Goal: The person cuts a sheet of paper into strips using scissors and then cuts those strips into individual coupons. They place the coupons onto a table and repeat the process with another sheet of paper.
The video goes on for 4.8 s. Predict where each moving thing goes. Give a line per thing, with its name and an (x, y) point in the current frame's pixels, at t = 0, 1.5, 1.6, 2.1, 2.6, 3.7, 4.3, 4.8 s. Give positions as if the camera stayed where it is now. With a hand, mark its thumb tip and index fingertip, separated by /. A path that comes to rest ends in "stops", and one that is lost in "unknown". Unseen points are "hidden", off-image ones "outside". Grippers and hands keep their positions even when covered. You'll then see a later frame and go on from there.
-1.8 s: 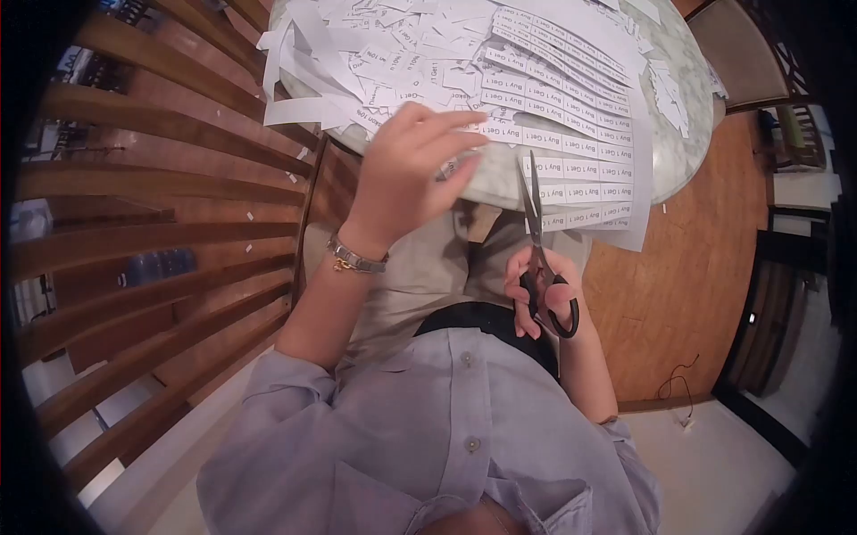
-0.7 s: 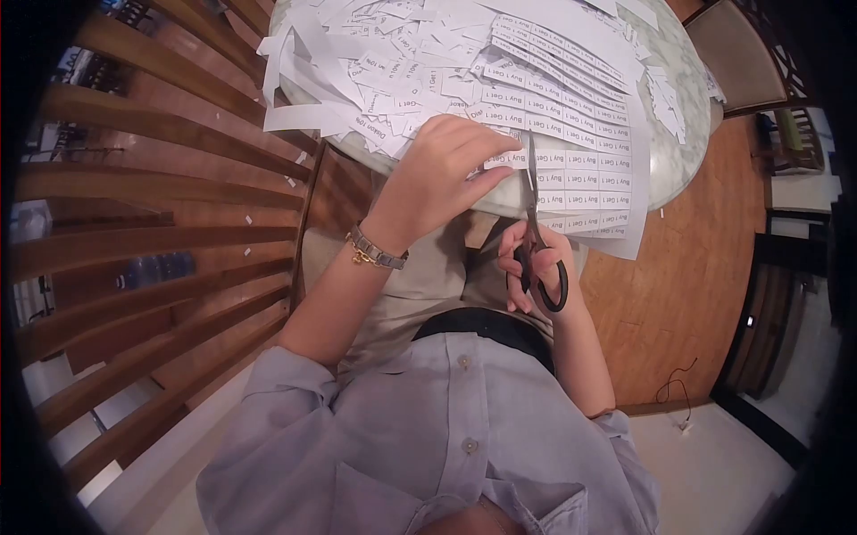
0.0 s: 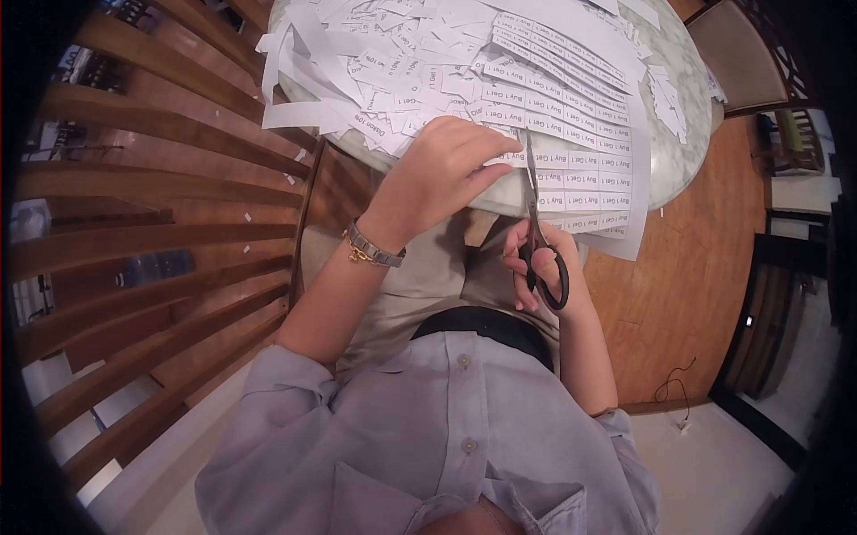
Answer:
black-handled scissors: (534, 227) (545, 209) (545, 206) (541, 203) (536, 213) (547, 199) (551, 186) (550, 186)
left hand: (503, 167)/(510, 145) (514, 138)/(520, 127) (514, 139)/(519, 127) (514, 138)/(518, 125) (513, 120)/(527, 92) (516, 123)/(540, 90) stops
right hand: (537, 248)/(514, 250) (556, 222)/(517, 232) (551, 219)/(516, 231) (531, 216)/(516, 228) (515, 235)/(512, 237) (550, 214)/(520, 230) (545, 188)/(526, 212) (536, 186)/(524, 211)

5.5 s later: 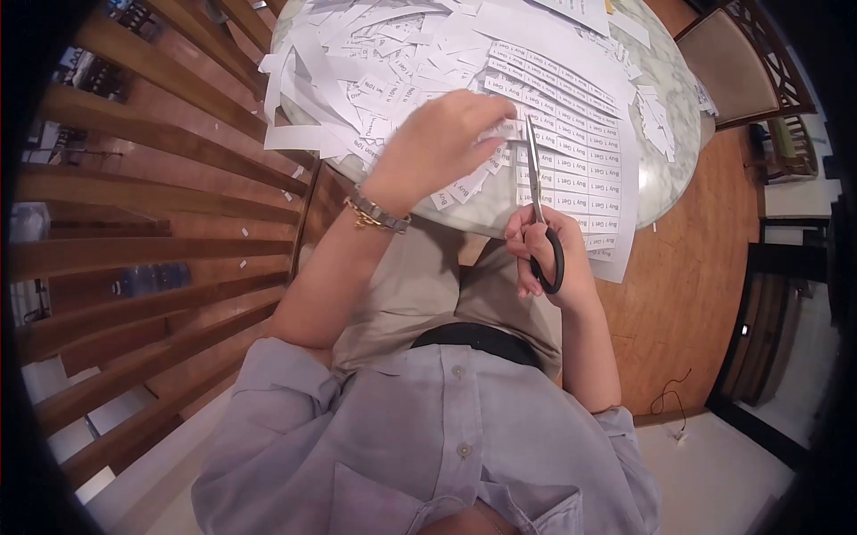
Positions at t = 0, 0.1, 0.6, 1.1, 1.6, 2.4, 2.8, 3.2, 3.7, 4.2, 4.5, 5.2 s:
black-handled scissors: (538, 211) (543, 211) (551, 211) (567, 212) (567, 209) (566, 208) (559, 208) (551, 190) (553, 175) (553, 176) (551, 177) (559, 180)
printed coupon sheet: (570, 156) (570, 156) (572, 156) (581, 156) (582, 155) (581, 153) (580, 150) (580, 148) (578, 143) stops
small paper coupon: (505, 130) (480, 111) hidden hidden hidden hidden hidden hidden hidden hidden hidden hidden
left hand: (499, 136)/(504, 112) (489, 114)/(494, 92) (487, 108)/(495, 89) (525, 124)/(525, 104) (526, 120)/(537, 102) (516, 109)/(532, 106) (513, 111)/(517, 108) (512, 117)/(521, 112) (513, 118)/(522, 114) (513, 117)/(524, 114) (513, 119)/(523, 113) (513, 99)/(513, 84)
right hand: (521, 216)/(512, 235) (526, 216)/(517, 235) (530, 219)/(523, 233) (545, 212)/(540, 229) (547, 209)/(543, 230) (549, 210)/(542, 229) (595, 219)/(532, 242) (563, 189)/(524, 217) (565, 168)/(527, 205) (564, 170)/(527, 204) (550, 171)/(526, 204) (551, 196)/(532, 210)

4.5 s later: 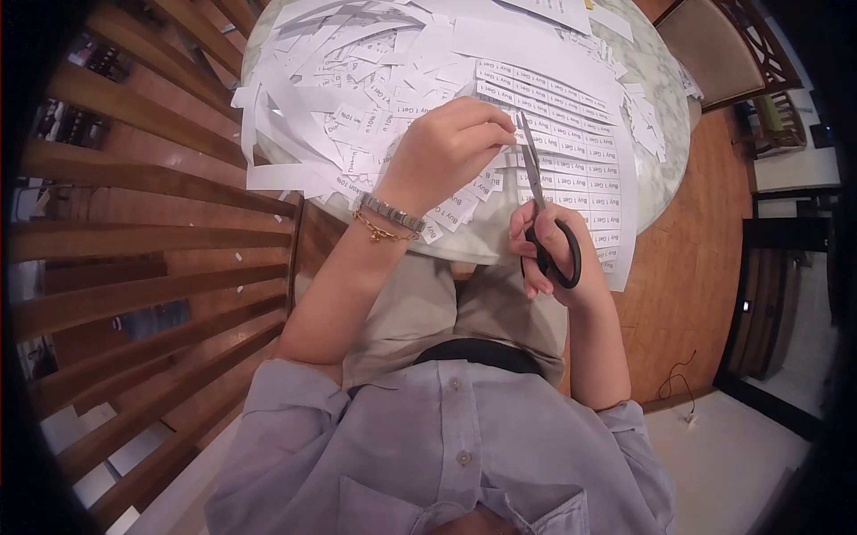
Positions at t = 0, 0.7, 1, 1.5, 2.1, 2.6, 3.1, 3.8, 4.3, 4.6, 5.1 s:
black-handled scissors: (541, 206) (550, 210) (554, 208) (537, 180) (534, 180) (536, 179) (535, 177) (544, 177) (535, 161) stops
left hand: (497, 142)/(507, 136) (496, 119)/(495, 102) (493, 118)/(491, 102) (495, 114)/(492, 102) (498, 119)/(498, 109) (490, 113)/(496, 108) (489, 115)/(497, 111) (487, 95)/(491, 92) (490, 98)/(495, 98) stops
right hand: (539, 202)/(517, 234) (542, 231)/(523, 240) (579, 210)/(525, 241) (551, 160)/(515, 212) (541, 166)/(513, 212) (546, 165)/(517, 211) (539, 165)/(516, 212) (582, 155)/(518, 212) (556, 137)/(515, 194) (554, 132)/(514, 189) (543, 135)/(515, 190)

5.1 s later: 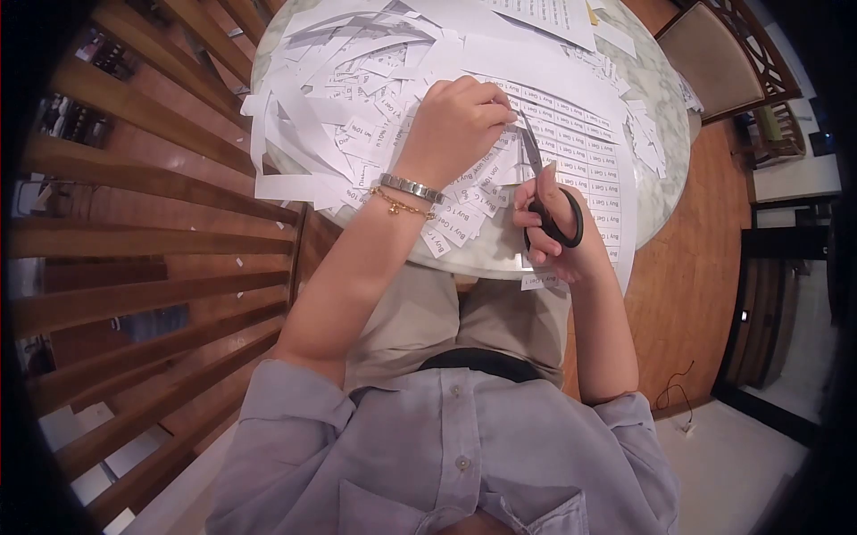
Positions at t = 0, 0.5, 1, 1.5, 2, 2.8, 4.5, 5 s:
black-handled scissors: (540, 178) (551, 179) (543, 160) (545, 157) (544, 156) (546, 159) (546, 149) (545, 148)
left hand: (500, 119)/(506, 117) (502, 99)/(514, 91) (507, 97)/(510, 100) (507, 99)/(511, 100) (509, 99)/(513, 102) (505, 106)/(503, 105) unknown
right hand: (551, 155)/(522, 208) (582, 152)/(526, 207) (567, 133)/(522, 188) (563, 129)/(524, 183) (564, 127)/(524, 183) (561, 130)/(524, 184) (571, 117)/(523, 167) (564, 118)/(523, 169)

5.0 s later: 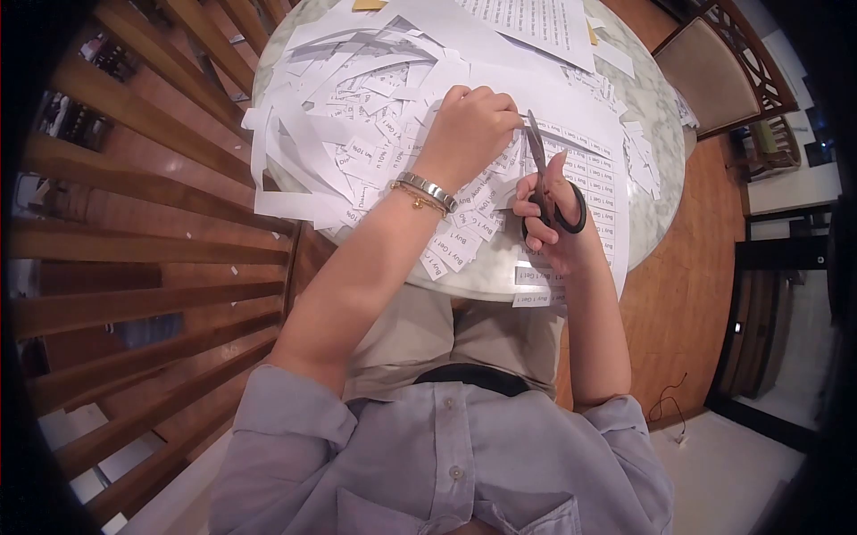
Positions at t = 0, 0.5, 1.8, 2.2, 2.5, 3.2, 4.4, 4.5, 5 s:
black-handled scissors: (542, 175) (543, 175) (624, 372) (608, 386) (595, 390) (559, 403) (549, 381) (550, 382) (542, 372)
printed coupon sheet: hidden (569, 195) (569, 220) (569, 220) (565, 216) (570, 241) (571, 252) stops
right hand: (563, 146)/(521, 195) (565, 147)/(521, 195) (638, 401)/(592, 367) (621, 413)/(575, 379) (604, 420)/(566, 387) (572, 434)/(540, 415) (567, 430)/(518, 389) (569, 431)/(518, 389) (557, 420)/(512, 379)

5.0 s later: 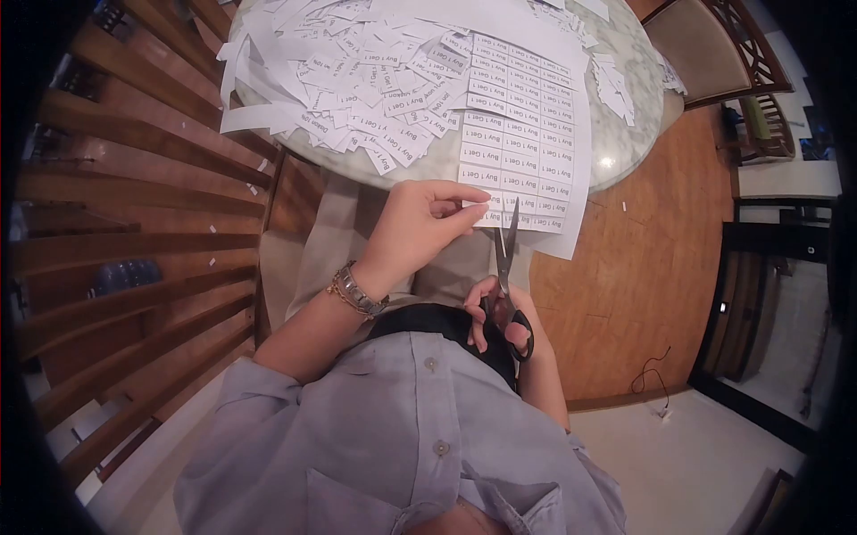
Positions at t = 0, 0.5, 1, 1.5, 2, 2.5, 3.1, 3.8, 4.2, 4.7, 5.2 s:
black-handled scissors: (503, 282) (501, 269) (502, 268) (502, 269) (502, 270) (501, 268) (500, 269) (507, 281) (507, 286) (506, 257) (503, 250)
right hand: (522, 337)/(472, 295) (516, 321)/(468, 286) (515, 318)/(469, 285) unknown

